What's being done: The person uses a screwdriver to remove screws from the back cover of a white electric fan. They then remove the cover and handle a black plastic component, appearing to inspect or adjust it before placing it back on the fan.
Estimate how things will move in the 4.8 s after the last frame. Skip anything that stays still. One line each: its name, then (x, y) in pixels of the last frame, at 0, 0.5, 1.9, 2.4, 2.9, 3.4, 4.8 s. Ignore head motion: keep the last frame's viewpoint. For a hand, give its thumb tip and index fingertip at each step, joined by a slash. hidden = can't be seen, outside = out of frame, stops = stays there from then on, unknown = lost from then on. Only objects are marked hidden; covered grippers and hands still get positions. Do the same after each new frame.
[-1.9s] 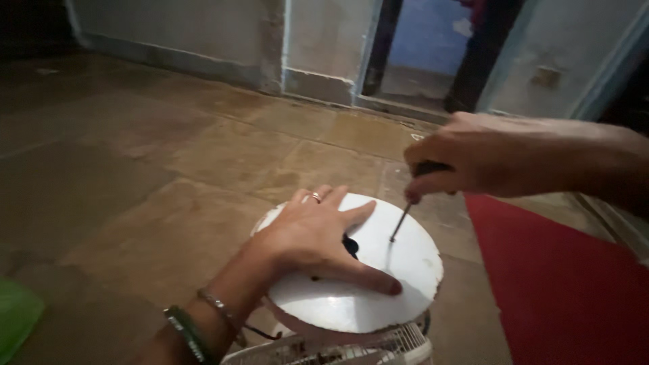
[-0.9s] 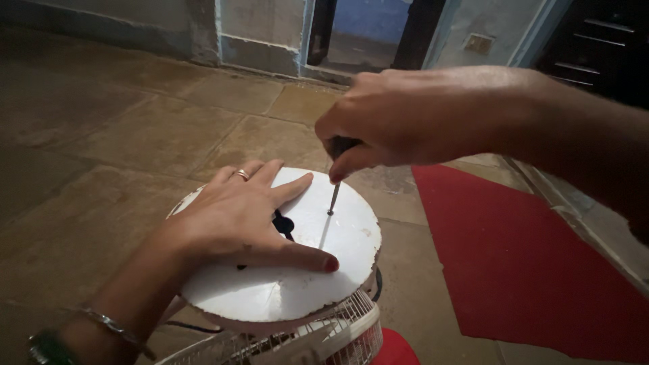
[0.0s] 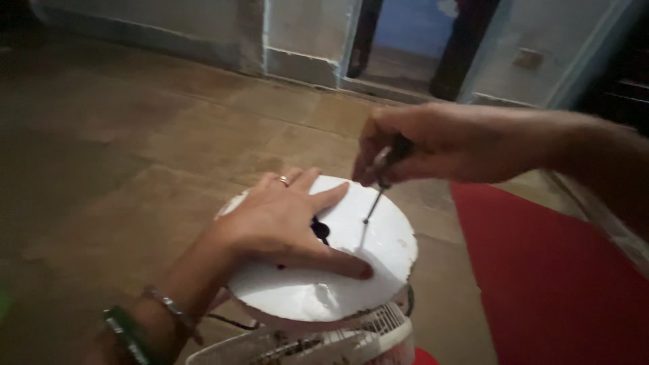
left hand: (359, 279)/(341, 185) (360, 280)/(338, 189) (356, 282)/(337, 190) (356, 284)/(340, 195) (350, 285)/(333, 191) (351, 285)/(335, 191) (363, 262)/(328, 212)
right hand: (386, 180)/(367, 170) (373, 171)/(374, 157) (378, 172)/(382, 160) (379, 170)/(387, 160) (391, 164)/(397, 158) (401, 166)/(399, 154) (385, 170)/(392, 160)

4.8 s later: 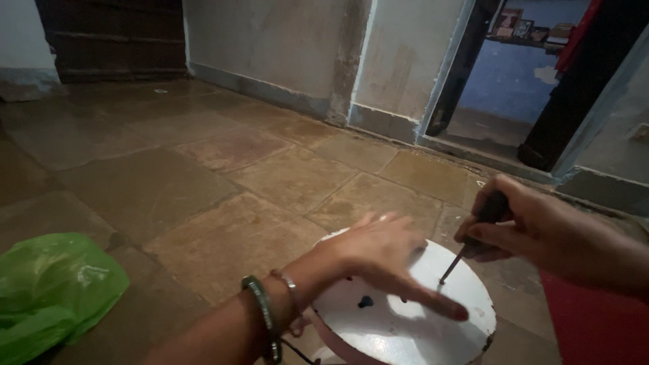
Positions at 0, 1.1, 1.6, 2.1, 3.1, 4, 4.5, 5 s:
black-handled screwdriver: (477, 231) (481, 242) (475, 236) (485, 227) (461, 223) (456, 228) (459, 229) (461, 226)
left hand: (446, 319)/(408, 262) (464, 266)/(477, 264) (470, 265)/(478, 272) (463, 297)/(489, 259) (471, 279)/(470, 280) (467, 266)/(464, 277) (470, 266)/(469, 272) (473, 258)/(478, 277)
right hand: (475, 233)/(482, 224) (485, 275)/(477, 265) (490, 214)/(495, 183) (487, 203)/(508, 183) (470, 205)/(489, 181) (479, 210)/(478, 181) (466, 207)/(480, 173) (461, 207)/(470, 173)

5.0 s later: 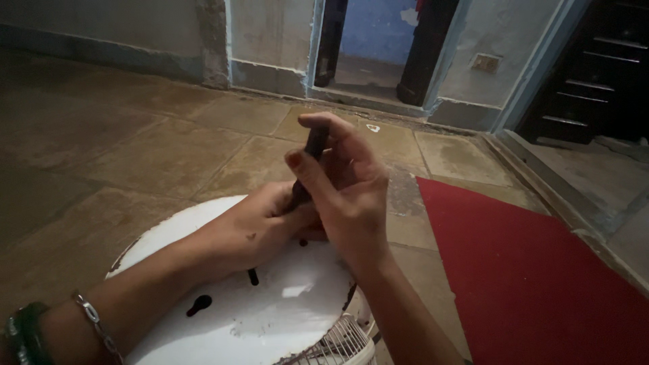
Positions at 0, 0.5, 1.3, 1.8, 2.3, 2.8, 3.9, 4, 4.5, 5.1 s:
left hand: (324, 206)/(337, 223) (320, 201)/(329, 220) (326, 206)/(338, 213) (321, 198)/(333, 203) (318, 204)/(334, 207) (318, 202)/(332, 214) (314, 198)/(328, 210) (314, 196)/(327, 212) (320, 193)/(337, 202) (317, 196)/(324, 188)
right hand: (296, 153)/(302, 111) (304, 150)/(305, 110) (299, 149)/(310, 114) (307, 150)/(315, 118) (309, 151)/(311, 121) (302, 146)/(314, 121) (314, 150)/(306, 116) (306, 149)/(306, 114) (298, 147)/(309, 113) (308, 146)/(315, 118)

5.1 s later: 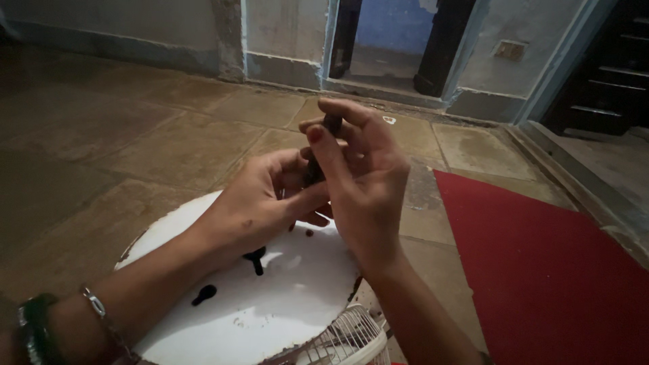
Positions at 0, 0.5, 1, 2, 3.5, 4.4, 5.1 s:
black-handled screwdriver: (315, 167) (316, 161) (309, 166) (325, 169) (329, 166) (330, 164) (347, 172)
left hand: (329, 187)/(336, 178) (322, 183)/(342, 179) (335, 195)/(331, 215) (342, 243)/(355, 206) (339, 237)/(356, 213) (345, 228)/(357, 206) (345, 236)/(366, 207)
right hand: (319, 134)/(327, 105) (324, 129)/(329, 100) (312, 133)/(324, 106) (313, 142)/(331, 108) (334, 131)/(336, 105) (341, 144)/(333, 112) (352, 153)/(363, 145)

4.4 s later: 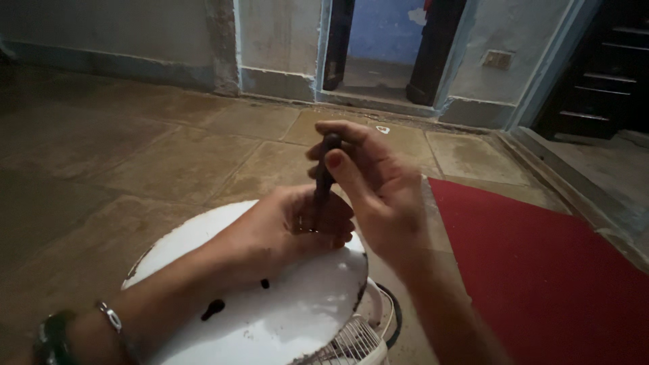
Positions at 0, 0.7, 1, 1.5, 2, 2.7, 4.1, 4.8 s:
black-handled screwdriver: (323, 181) (340, 188) (341, 188) (350, 181) (350, 181) (331, 190) (346, 185) (332, 188)
left hand: (340, 242)/(351, 221) (340, 250)/(360, 222) (359, 255)/(356, 231) (351, 211)/(365, 190) (347, 197)/(369, 197) (353, 245)/(367, 198) (312, 173)/(327, 180) (337, 175)/(348, 145)
right hand: (333, 163)/(325, 132) (344, 171)/(354, 163) (347, 179)/(343, 162) (359, 178)/(351, 169) (360, 169)/(358, 161) (339, 182)/(339, 177) (349, 166)/(346, 179) (340, 213)/(331, 193)

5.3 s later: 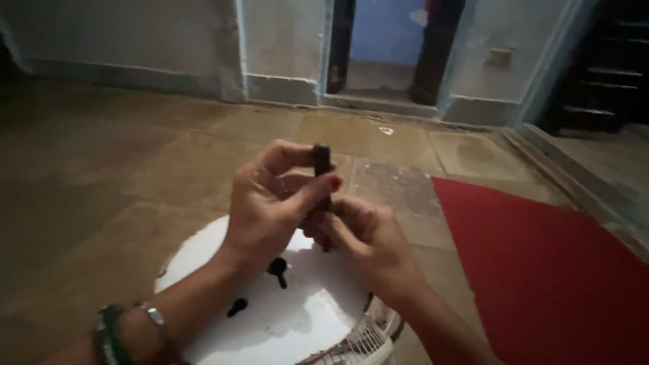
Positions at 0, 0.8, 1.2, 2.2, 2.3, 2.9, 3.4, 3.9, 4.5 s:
black-handled screwdriver: (323, 191) (340, 190) (333, 187) (328, 187) stops
left hand: (330, 177)/(325, 159) (343, 195)/(350, 169) (337, 185)/(341, 167) (328, 185)/(339, 169) (339, 198)/(340, 169) (332, 193)/(334, 176) (329, 197)/(333, 164) (329, 196)/(337, 156) (342, 201)/(338, 160)
right hand: (325, 220)/(311, 216) (320, 223)/(312, 225) (319, 219)/(308, 216) (316, 220)/(308, 219) stops

